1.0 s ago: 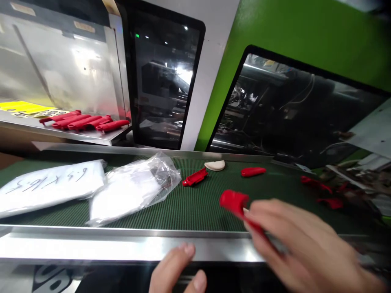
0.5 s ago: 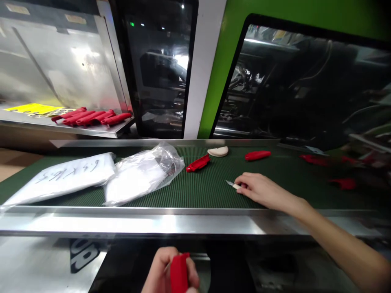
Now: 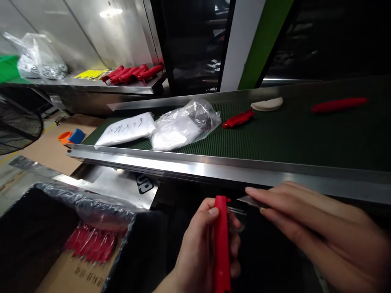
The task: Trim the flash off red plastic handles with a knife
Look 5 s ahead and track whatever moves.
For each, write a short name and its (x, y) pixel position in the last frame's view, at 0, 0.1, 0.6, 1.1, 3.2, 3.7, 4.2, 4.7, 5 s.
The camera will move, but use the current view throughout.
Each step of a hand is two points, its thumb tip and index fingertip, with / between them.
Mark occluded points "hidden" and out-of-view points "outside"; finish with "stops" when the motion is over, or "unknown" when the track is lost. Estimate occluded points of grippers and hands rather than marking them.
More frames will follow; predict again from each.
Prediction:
red plastic handle: (222, 246) (225, 253) (228, 265) (228, 265) (210, 260) (217, 266) (220, 270) (218, 276) (224, 275)
small cream-handled trimming knife: (255, 203) (253, 206) (247, 214) (243, 215) hidden (257, 226) (256, 209) (244, 235) (249, 214)
left hand: (217, 205)/(227, 213) (219, 210)/(231, 218) (222, 220)/(236, 230) (221, 219)/(237, 232) (227, 227)/(218, 223) (241, 251)/(223, 242) (249, 278)/(230, 261) (231, 267)/(233, 257) outside/(238, 281)
right hand: (274, 220)/(249, 197) (270, 223)/(244, 202) (269, 229)/(247, 213) (269, 232)/(245, 215) unknown

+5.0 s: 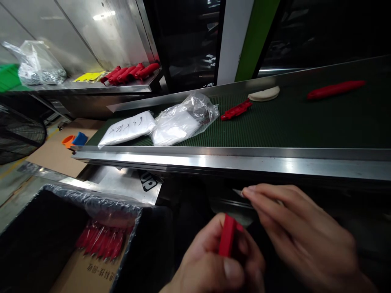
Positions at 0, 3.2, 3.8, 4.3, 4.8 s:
red plastic handle: (225, 248) (262, 124) stops
red plastic handle: (236, 111) hidden hidden (238, 235) (230, 242)
small cream-handled trimming knife: (247, 195) hidden hidden (274, 198) (252, 202)

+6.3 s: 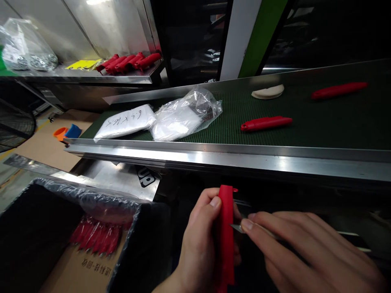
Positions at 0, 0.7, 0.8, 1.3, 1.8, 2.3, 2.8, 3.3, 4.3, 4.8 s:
red plastic handle: (225, 238) (218, 222) (215, 218) (227, 239) (234, 237) (225, 231) (234, 240) (227, 237) (230, 257) (224, 265)
small cream-handled trimming knife: (260, 230) (267, 228) (268, 228) (274, 227) (285, 186) (248, 200) (263, 180) (247, 207) (277, 210) (284, 212)
left hand: (217, 196)/(230, 204) (210, 181)/(223, 191) (207, 178)/(219, 188) (217, 194)/(232, 202) (261, 236)/(243, 221) (244, 210)/(232, 206) (256, 231)/(239, 223) (235, 222)/(241, 218) (227, 224)/(256, 238) (226, 229)/(252, 250)

